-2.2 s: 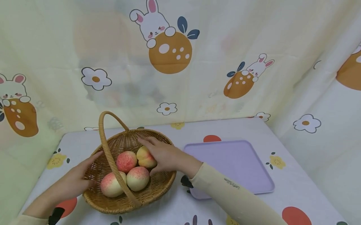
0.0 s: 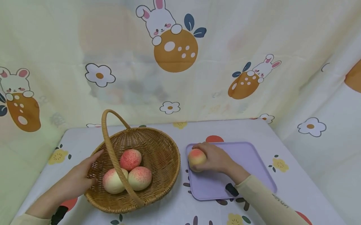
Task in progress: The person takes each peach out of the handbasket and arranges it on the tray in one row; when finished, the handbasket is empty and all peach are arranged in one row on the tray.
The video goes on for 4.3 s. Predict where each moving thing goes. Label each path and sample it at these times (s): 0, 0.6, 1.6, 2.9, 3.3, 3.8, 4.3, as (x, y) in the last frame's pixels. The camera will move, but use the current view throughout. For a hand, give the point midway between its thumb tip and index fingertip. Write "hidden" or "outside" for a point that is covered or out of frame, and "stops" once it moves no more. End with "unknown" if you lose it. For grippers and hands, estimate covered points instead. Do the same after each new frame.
cream and pink speckled peach: (140, 178) (140, 178) (139, 179) (148, 179) (160, 156) (199, 142) (216, 146)
right hand: (198, 156) (193, 143) (143, 174) (153, 179) (165, 156) (201, 140) (218, 143)

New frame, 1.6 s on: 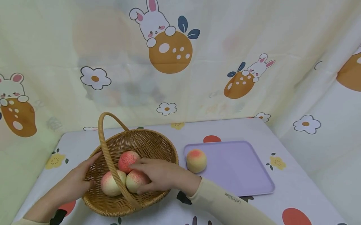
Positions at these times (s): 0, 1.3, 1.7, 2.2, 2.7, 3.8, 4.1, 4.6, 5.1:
cream and pink speckled peach: (137, 181) (146, 181) (157, 157) (195, 142) (213, 146) (216, 160) stops
right hand: (140, 176) (151, 180) (162, 157) (197, 141) (214, 143) (217, 156) (207, 141) (169, 142) (147, 153)

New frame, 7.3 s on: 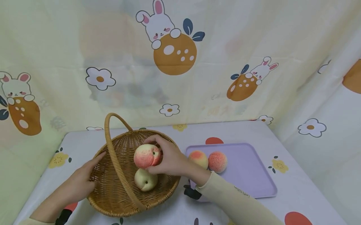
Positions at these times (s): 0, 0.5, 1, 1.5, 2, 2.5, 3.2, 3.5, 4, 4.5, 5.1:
red peach: (147, 156) (183, 140) (223, 141) (240, 153) (238, 160) stops
pale peach with pink top: (146, 179) (146, 179) (146, 179) (146, 179) (146, 179) (146, 179) (146, 179) (146, 179) (149, 176) (149, 183) (149, 168)
right hand: (152, 154) (187, 136) (225, 136) (239, 146) (237, 157) (233, 146) (161, 143) (149, 151) (146, 175) (153, 185) (154, 169)

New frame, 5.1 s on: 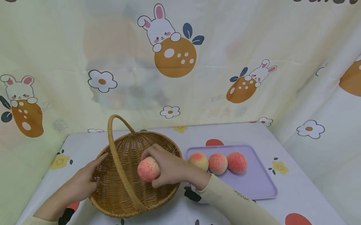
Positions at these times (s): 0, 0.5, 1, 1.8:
pale peach with pink top: (149, 169) (182, 156) (232, 147) (257, 158)
right hand: (155, 170) (185, 155) (232, 144) (256, 153)

